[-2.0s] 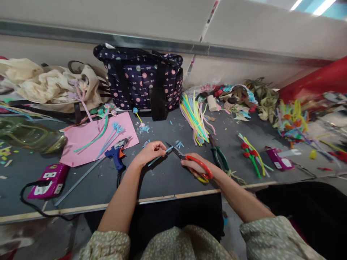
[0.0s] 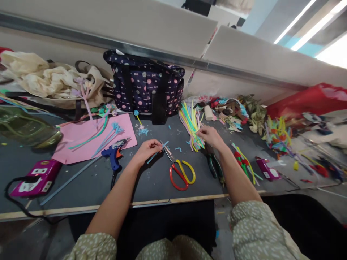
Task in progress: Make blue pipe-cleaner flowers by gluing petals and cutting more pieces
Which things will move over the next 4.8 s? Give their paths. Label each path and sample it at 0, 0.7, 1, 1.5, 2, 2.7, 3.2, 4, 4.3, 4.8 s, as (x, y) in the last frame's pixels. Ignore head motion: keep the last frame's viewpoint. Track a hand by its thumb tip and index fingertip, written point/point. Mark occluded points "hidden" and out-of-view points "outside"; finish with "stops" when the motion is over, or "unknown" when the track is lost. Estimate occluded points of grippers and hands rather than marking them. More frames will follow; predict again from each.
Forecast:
scissors with red and yellow handles: (177, 168) (177, 168) (177, 168) (177, 168) (177, 168) (175, 168) (184, 167) (202, 169) (203, 170) (193, 169)
small blue pipe-cleaner snippet: (169, 127) (169, 127) (169, 127) (170, 131) (179, 147) hidden hidden hidden hidden hidden
right hand: (199, 133)/(198, 135) (192, 143)/(188, 142) (185, 134)/(182, 131) (173, 131)/(173, 133) (185, 146)/(181, 144) (181, 175)/(179, 161) (188, 176)/(189, 164) (194, 170)/(194, 165) (196, 169)/(192, 164) (186, 168)/(185, 170)

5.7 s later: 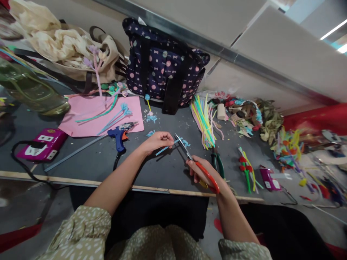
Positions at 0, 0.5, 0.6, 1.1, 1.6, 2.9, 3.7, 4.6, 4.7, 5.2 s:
light blue pipe cleaner: (167, 147) (168, 149) (168, 149) (170, 147) (171, 147) (172, 141) (172, 139) (173, 146) stops

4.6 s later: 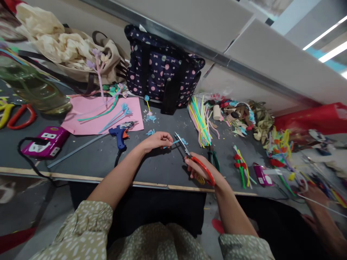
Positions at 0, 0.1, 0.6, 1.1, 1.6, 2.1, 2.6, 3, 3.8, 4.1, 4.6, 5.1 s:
light blue pipe cleaner: (171, 144) (171, 144) (171, 145) (172, 143) (173, 141) (172, 136) (172, 138) (173, 138) (173, 143) stops

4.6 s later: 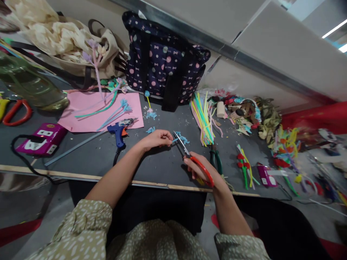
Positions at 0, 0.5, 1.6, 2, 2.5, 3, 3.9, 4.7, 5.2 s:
left hand: (172, 144)/(172, 142) (172, 144)/(172, 142) (173, 143)/(172, 142) (175, 139)/(169, 145) stops

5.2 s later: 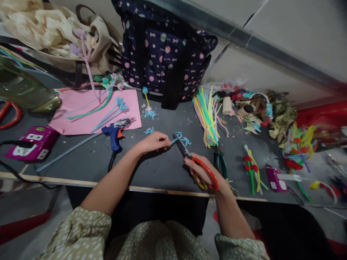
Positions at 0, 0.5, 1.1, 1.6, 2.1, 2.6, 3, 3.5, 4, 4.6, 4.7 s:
scissors with red and yellow handles: (195, 161) (194, 159) (194, 160) (190, 162) (200, 162) (201, 169) (195, 168) stops
right hand: (187, 160)/(189, 166) (186, 158)/(188, 164) (186, 160)/(190, 165) (183, 160)/(187, 165) (192, 160)/(190, 161) (195, 167)/(191, 164) (188, 169)/(186, 169) stops

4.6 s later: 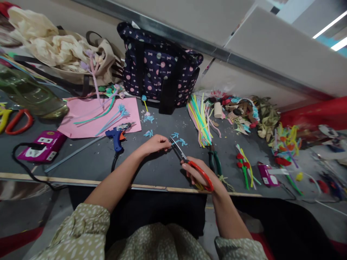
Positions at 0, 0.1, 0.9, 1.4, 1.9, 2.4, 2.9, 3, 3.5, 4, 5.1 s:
scissors with red and yellow handles: (190, 164) (190, 164) (189, 161) (188, 160) (192, 164) (193, 167) (190, 157) (192, 153) (189, 147) (189, 150) (187, 150)
left hand: (172, 145)/(169, 150) (172, 145)/(169, 149) (171, 144)/(167, 149) (171, 143)/(167, 148) (171, 141)/(167, 145) (168, 139)/(168, 140) (164, 138)/(166, 137) (164, 138)/(166, 137) (157, 129)/(158, 127) (159, 130)/(159, 128) (170, 132)/(173, 132)
right hand: (183, 164)/(182, 166) (183, 164)/(182, 166) (182, 161)/(183, 166) (182, 160)/(183, 165) (186, 163)/(186, 168) (187, 162)/(190, 170) (183, 155)/(187, 157) (186, 153)/(190, 155) (187, 146)/(191, 145) (188, 139)/(191, 138) (186, 151)/(190, 145)

